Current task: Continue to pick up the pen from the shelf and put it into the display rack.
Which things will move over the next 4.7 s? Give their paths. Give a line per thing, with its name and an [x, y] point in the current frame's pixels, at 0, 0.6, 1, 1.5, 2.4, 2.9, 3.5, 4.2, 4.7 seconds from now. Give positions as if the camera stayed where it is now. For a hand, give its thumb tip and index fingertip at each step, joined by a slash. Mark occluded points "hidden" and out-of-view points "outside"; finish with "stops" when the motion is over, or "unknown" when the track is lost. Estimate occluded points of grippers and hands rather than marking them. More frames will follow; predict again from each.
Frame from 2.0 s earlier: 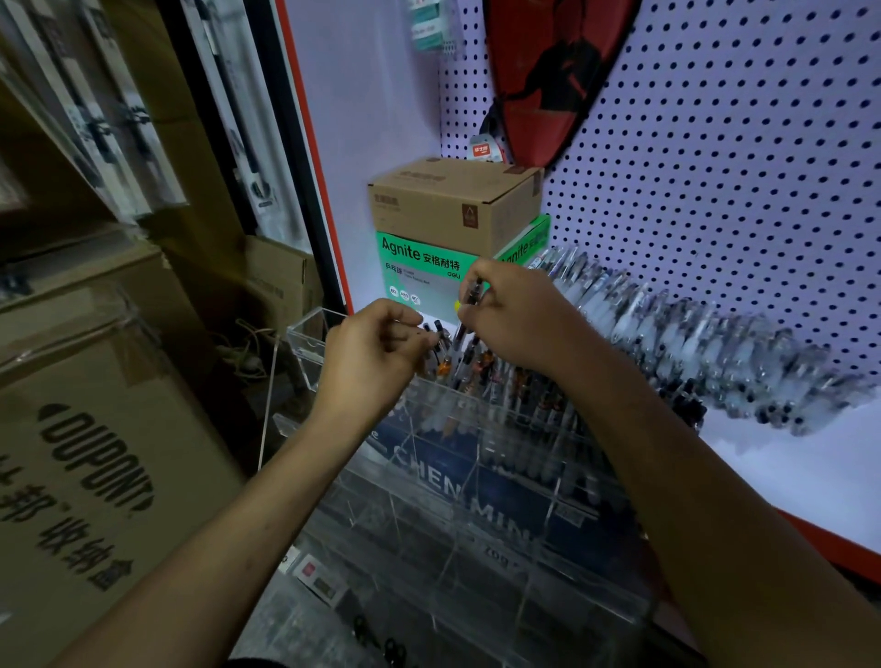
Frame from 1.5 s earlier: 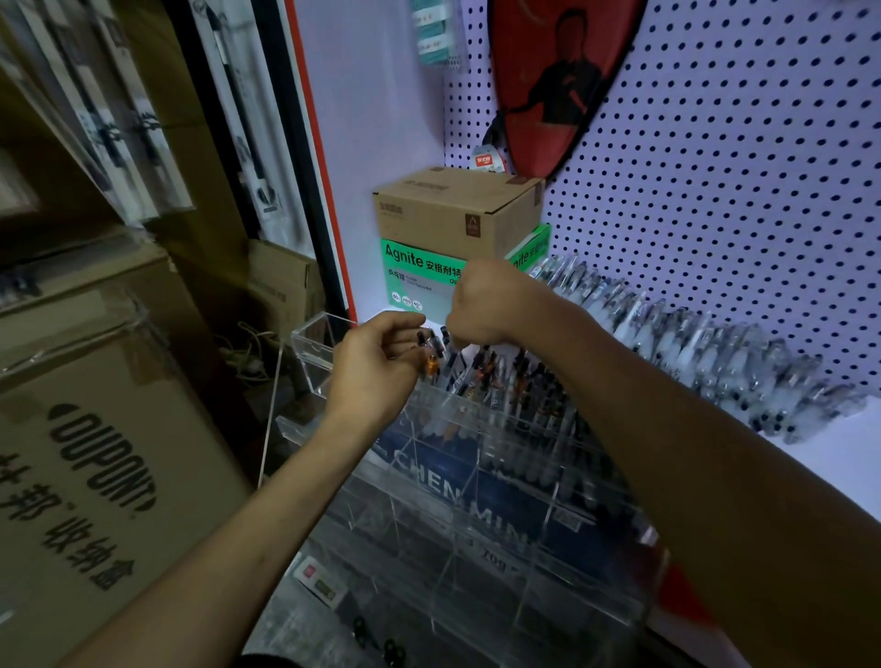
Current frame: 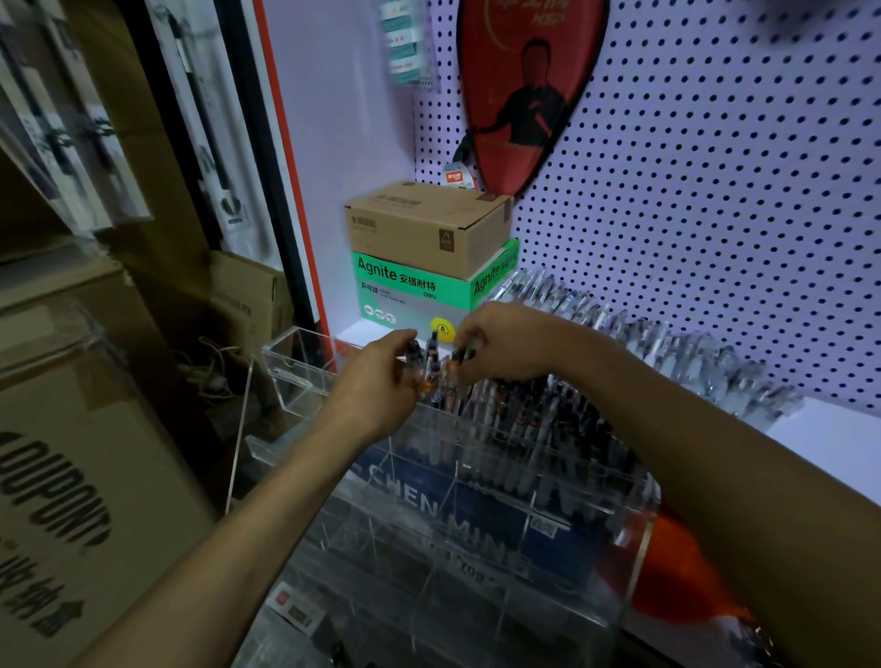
clear gel pen: hidden hidden hidden hidden hidden [512, 252] [427, 283] [397, 353] [396, 360]
clear gel pen: hidden hidden hidden hidden hidden [580, 257] [517, 267] [445, 330] [426, 357]
left hand: [412, 370]/[415, 321] [408, 380]/[439, 336] [410, 375]/[429, 355] [496, 308]/[509, 306] [514, 300]/[531, 288] [512, 253]/[510, 255] [424, 310]/[419, 298] [409, 354]/[407, 351] [402, 368]/[409, 357]
right hand: [447, 371]/[450, 348] [490, 360]/[476, 351] [514, 356]/[505, 341] [599, 303]/[588, 302] [528, 324]/[551, 304] [590, 250]/[582, 280] [479, 295]/[494, 290] [428, 333]/[434, 328] [420, 327]/[438, 329]

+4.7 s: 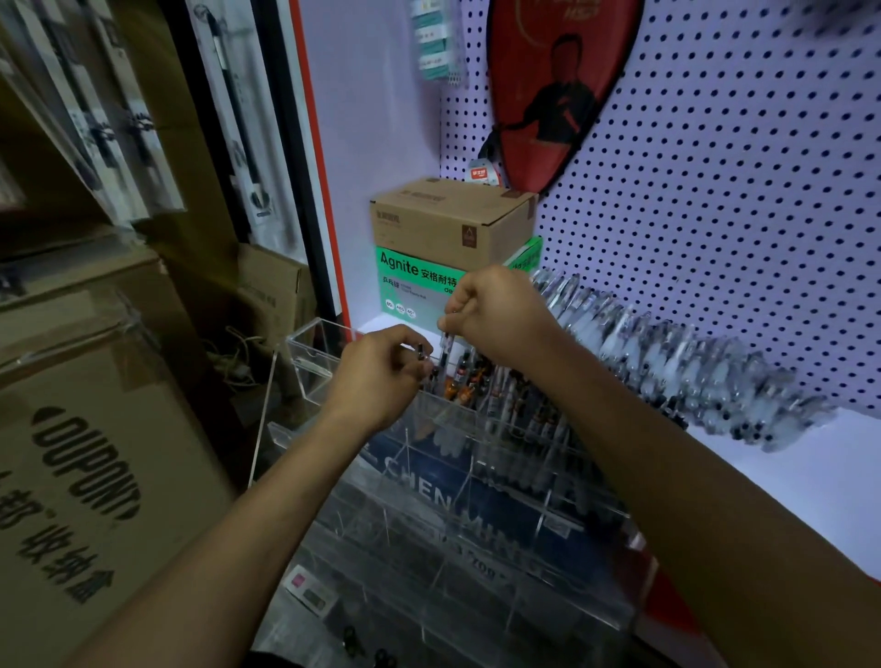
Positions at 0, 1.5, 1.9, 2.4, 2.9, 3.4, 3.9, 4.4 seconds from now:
clear gel pen: hidden hidden hidden [696, 305] [696, 285] [473, 292] [374, 298] [407, 321]
clear pen with purple top: hidden hidden hidden hidden [736, 315] [614, 290] [466, 275] [461, 328]
left hand: [422, 361]/[430, 350] [704, 354]/[714, 350] [722, 386]/[737, 364] [691, 311]/[698, 308] [690, 274]/[684, 282] [499, 315]/[507, 318] [393, 309]/[389, 317] [418, 334]/[416, 349]
right hand: [441, 321]/[459, 324] [807, 385]/[789, 384] [751, 395]/[749, 376] [762, 362]/[756, 352] [760, 315]/[734, 317] [579, 326]/[609, 337] [444, 296]/[450, 307] [445, 329]/[464, 323]

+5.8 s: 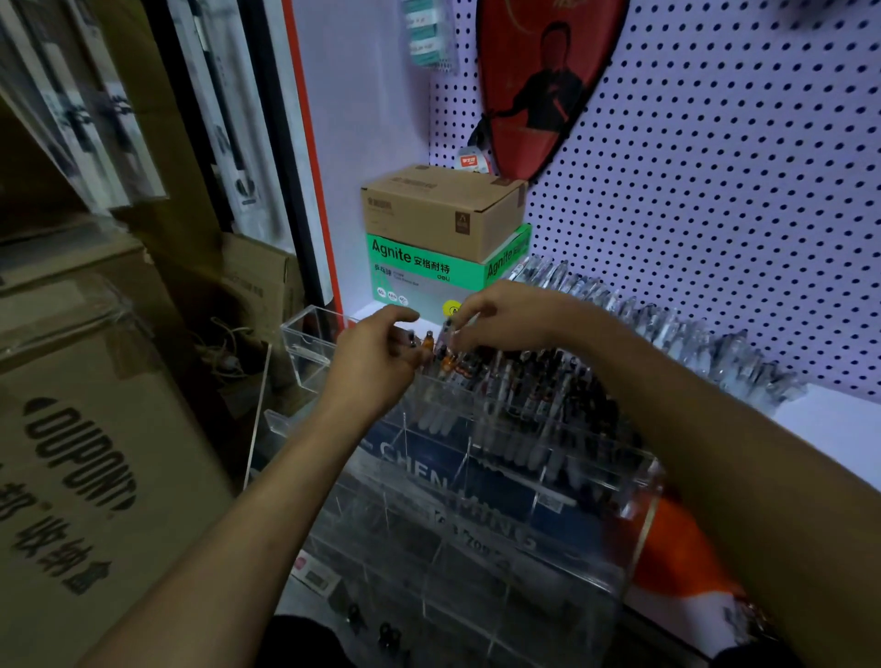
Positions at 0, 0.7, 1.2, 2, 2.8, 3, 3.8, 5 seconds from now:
clear pen with black top: hidden hidden hidden hidden [771, 336] [763, 329] [715, 297] [425, 328]
clear pen with dark clip: hidden hidden hidden hidden hidden hidden [779, 314] [476, 308]
left hand: [423, 348]/[417, 309] [442, 371]/[435, 307] [500, 339]/[512, 325] [723, 342]/[723, 348] [752, 341]/[732, 339] [746, 343]/[723, 346] [713, 301]/[719, 298] [427, 344]/[423, 349]
right hand: [444, 344]/[448, 334] [448, 353]/[447, 317] [570, 339]/[568, 322] [800, 414]/[799, 410] [751, 405]/[765, 380] [764, 393]/[773, 368] [773, 339]/[783, 328] [457, 337]/[482, 342]

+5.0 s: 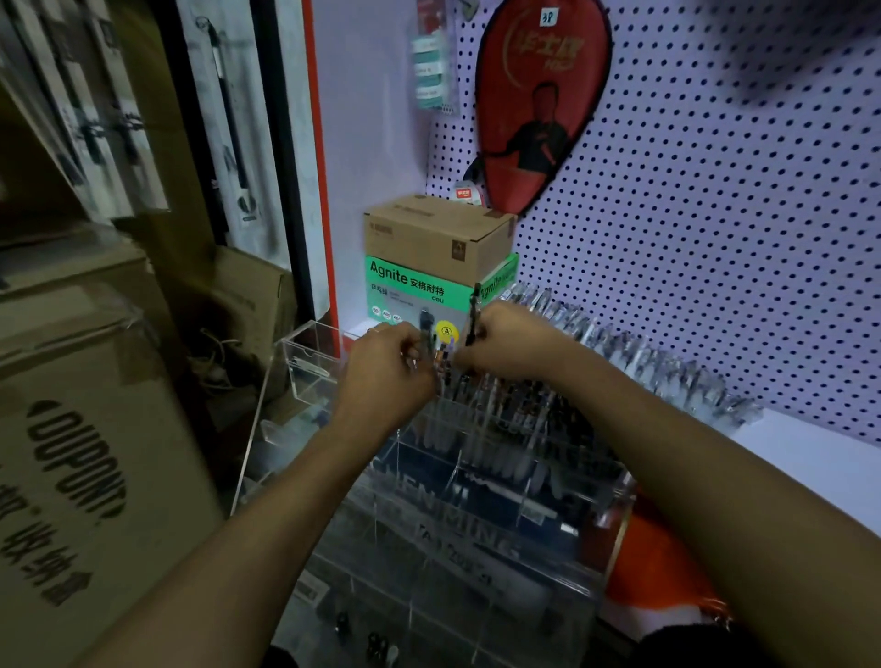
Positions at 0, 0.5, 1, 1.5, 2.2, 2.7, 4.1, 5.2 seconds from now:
clear pen with black top: [425, 344] [426, 343] [410, 367] hidden hidden hidden hidden hidden
clear pen with dark clip: [472, 328] [465, 346] [445, 367] hidden hidden hidden hidden hidden
clear gel pen: hidden hidden hidden hidden hidden hidden [734, 359] [577, 320]
clear gel pen: hidden hidden hidden hidden hidden hidden [768, 465] [640, 326]
left hand: [426, 359]/[423, 364] [435, 347]/[421, 356] [424, 377]/[415, 351] [455, 357]/[466, 334] [697, 400]/[704, 396] [706, 390]/[706, 383] [737, 355]/[730, 358] [583, 321]/[586, 328]
right hand: [454, 354]/[476, 359] [443, 351]/[459, 341] [449, 365]/[460, 350] [536, 369]/[539, 356] [798, 410]/[790, 412] [771, 441]/[747, 418] [791, 447]/[810, 440] [645, 302]/[647, 331]

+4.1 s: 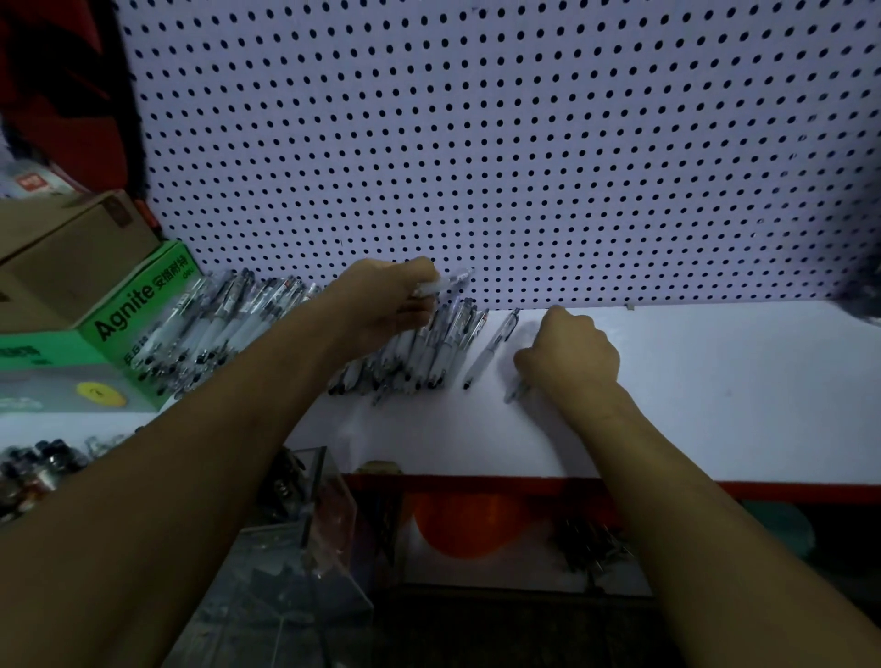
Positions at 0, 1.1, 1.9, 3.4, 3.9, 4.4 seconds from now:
clear gel pen: [438, 287] [22, 390] outside outside outside hidden
clear gel pen: [524, 379] [136, 355] outside hidden hidden hidden
left hand: [438, 280]/[433, 286] [45, 382]/[44, 396] outside [8, 526]/outside outside outside
right hand: [538, 350]/[549, 336] [119, 311]/[151, 359] outside outside outside outside

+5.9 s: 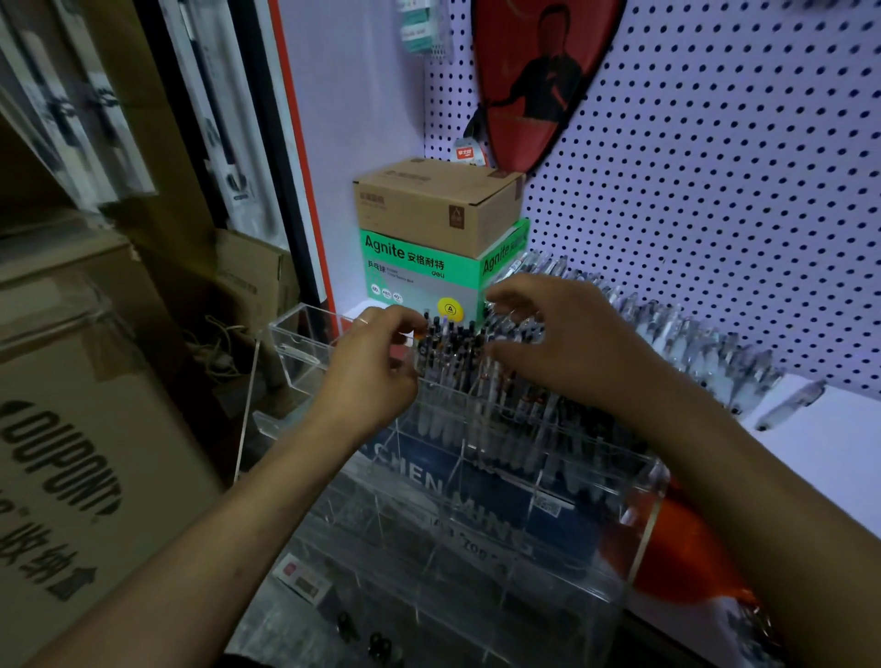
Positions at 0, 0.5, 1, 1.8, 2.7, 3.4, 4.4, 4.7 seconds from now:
clear pen with dark clip: [789, 406] [789, 406] [789, 406] [832, 418] [664, 282] [441, 302] [429, 336] [417, 330]
clear gel pen: hidden hidden hidden [763, 280] [571, 273] [387, 292] [409, 320] [398, 324]
left hand: [405, 361]/[425, 325] [584, 322]/[605, 324] [677, 352]/[691, 338] [733, 281]/[725, 280] [588, 266]/[566, 272] [405, 325]/[400, 331] [424, 309]/[421, 299] [403, 321]/[410, 317]
right hand: [485, 344]/[486, 289] [679, 307]/[659, 304] [788, 388]/[777, 391] [781, 413]/[807, 424] [631, 294]/[639, 319] [422, 304]/[448, 328] [420, 347]/[443, 346] [419, 323]/[430, 330]

